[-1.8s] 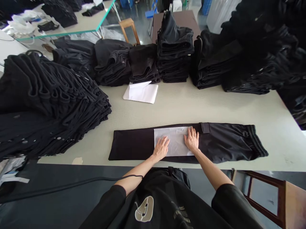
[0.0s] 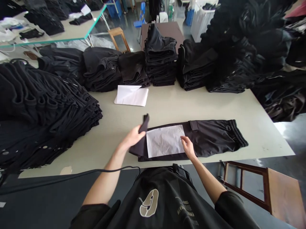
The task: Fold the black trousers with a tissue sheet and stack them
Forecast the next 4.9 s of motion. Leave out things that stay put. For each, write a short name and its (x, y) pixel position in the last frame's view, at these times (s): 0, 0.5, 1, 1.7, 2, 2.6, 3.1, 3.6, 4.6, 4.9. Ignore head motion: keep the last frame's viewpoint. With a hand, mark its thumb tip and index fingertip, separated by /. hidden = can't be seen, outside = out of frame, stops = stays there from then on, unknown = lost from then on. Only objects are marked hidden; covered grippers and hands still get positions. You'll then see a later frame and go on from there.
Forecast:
black cargo trousers: (190, 139) (196, 139) (196, 138) (191, 140) (193, 138) (189, 138) (185, 139) (182, 141) (164, 145) (161, 145)
left hand: (138, 133)/(140, 130) (162, 144)/(166, 140) (168, 143)/(170, 137) (181, 125)/(182, 126) (181, 131)/(182, 126) (175, 145)/(176, 138) (169, 145)/(170, 137) (167, 145)/(167, 137) (148, 148)/(144, 143) (142, 150)/(138, 146)
right hand: (182, 140)/(180, 137) (183, 144)/(183, 144) (185, 141)/(185, 140) (187, 148)/(186, 148) (187, 147)/(187, 149) (188, 148)/(188, 151) (236, 140)/(233, 139) (236, 139)/(235, 142) (184, 158)/(180, 150) (185, 160)/(181, 150)

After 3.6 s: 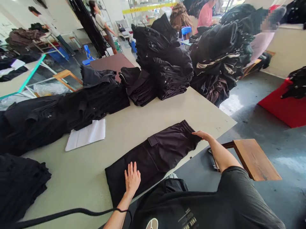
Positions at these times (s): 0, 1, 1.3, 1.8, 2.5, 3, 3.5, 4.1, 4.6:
black cargo trousers: (153, 158) (130, 174) (130, 175) (133, 175) (137, 173) (139, 170) (130, 170) (136, 172) (137, 171)
left hand: (136, 171)/(135, 162) (115, 187)/(111, 184) (108, 194)/(104, 191) (136, 147)/(136, 146) (144, 145)/(141, 139) (142, 139)/(140, 139) (145, 168)/(148, 161) (125, 180)/(124, 169) (121, 191)/(117, 190)
right hand: (192, 133)/(193, 136) (152, 179)/(148, 171) (159, 178)/(152, 169) (161, 174)/(157, 170) (166, 177)/(166, 170) (168, 173)/(167, 173) (155, 171)/(152, 165) (161, 169)/(155, 159) (156, 161)/(155, 160)

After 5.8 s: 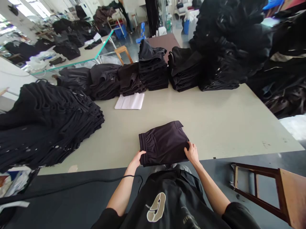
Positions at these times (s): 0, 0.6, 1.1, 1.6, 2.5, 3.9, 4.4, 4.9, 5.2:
black cargo trousers: (164, 144) (171, 139) (195, 119) (218, 101) (220, 99) (218, 106) (217, 106) (212, 114) (212, 123)
left hand: (146, 152)/(147, 150) (153, 143)/(153, 140) (177, 120)/(177, 119) (197, 105)/(195, 104) (179, 126)/(178, 124) (173, 129)/(174, 130) (173, 129)/(173, 131) (175, 130)/(176, 131) (209, 134)/(212, 136)
right hand: (186, 148)/(187, 143) (195, 150)/(194, 150) (212, 133)/(213, 134) (235, 113)/(234, 114) (208, 114)/(204, 115) (244, 119)/(243, 118) (244, 117)/(241, 116) (227, 136)/(220, 131) (231, 149)/(224, 145)

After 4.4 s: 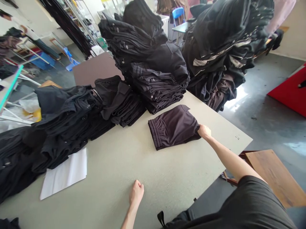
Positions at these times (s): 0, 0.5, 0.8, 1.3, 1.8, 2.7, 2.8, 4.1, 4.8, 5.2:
black cargo trousers: (174, 127) (171, 144) (175, 158) (175, 158) (178, 159) (178, 157) (177, 157) (175, 155) (176, 163) (177, 159)
left hand: (139, 185)/(141, 186) (141, 186)/(143, 188) (177, 182)/(181, 181) (200, 159)/(201, 149) (202, 155)/(201, 144) (202, 153)/(200, 143) (202, 153)/(200, 143) (199, 150)/(197, 141) (197, 170)/(199, 157) (163, 170)/(154, 164)
right hand: (200, 130)/(198, 128) (196, 162)/(188, 157) (205, 179)/(197, 174) (211, 166)/(207, 164) (217, 171)/(212, 166) (217, 165)/(214, 164) (218, 166)/(214, 164) (225, 173)/(219, 169) (220, 177)/(212, 171) (210, 167)/(207, 163)

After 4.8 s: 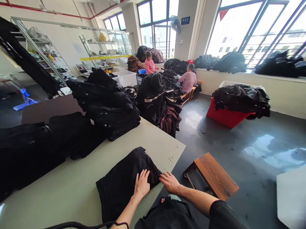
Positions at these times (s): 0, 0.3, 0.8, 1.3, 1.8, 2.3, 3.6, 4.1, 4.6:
black cargo trousers: (125, 182) (128, 179) (137, 176) (146, 161) (138, 137) stops
left hand: (145, 184)/(149, 171) (112, 197)/(104, 194) (118, 194)/(116, 195) (130, 174)/(131, 176) (125, 145)/(123, 148) (127, 169)/(126, 166) unknown
right hand: (163, 184)/(159, 180) (154, 177)/(153, 174) (164, 167)/(158, 160) (174, 160)/(171, 155) (175, 168)/(171, 164) (165, 173)/(160, 170) unknown

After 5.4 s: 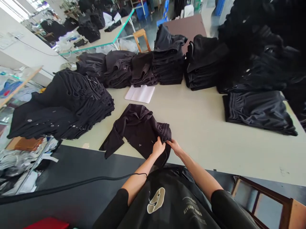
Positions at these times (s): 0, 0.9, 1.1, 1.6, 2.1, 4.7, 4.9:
black cargo trousers: (139, 128) (139, 129) (139, 130) (141, 130) (140, 130) (162, 131) (163, 132)
left hand: (164, 143)/(161, 138) (172, 146)/(171, 133) (168, 145)/(171, 137) (151, 152)/(152, 141) (149, 144)/(152, 138) (127, 149)/(123, 142) (128, 150)/(125, 142)
right hand: (166, 141)/(165, 142) (174, 134)/(170, 135) (168, 139)/(170, 137) (170, 131)/(171, 131) (167, 139)/(167, 140) (225, 133)/(223, 135) (230, 134)/(228, 135)

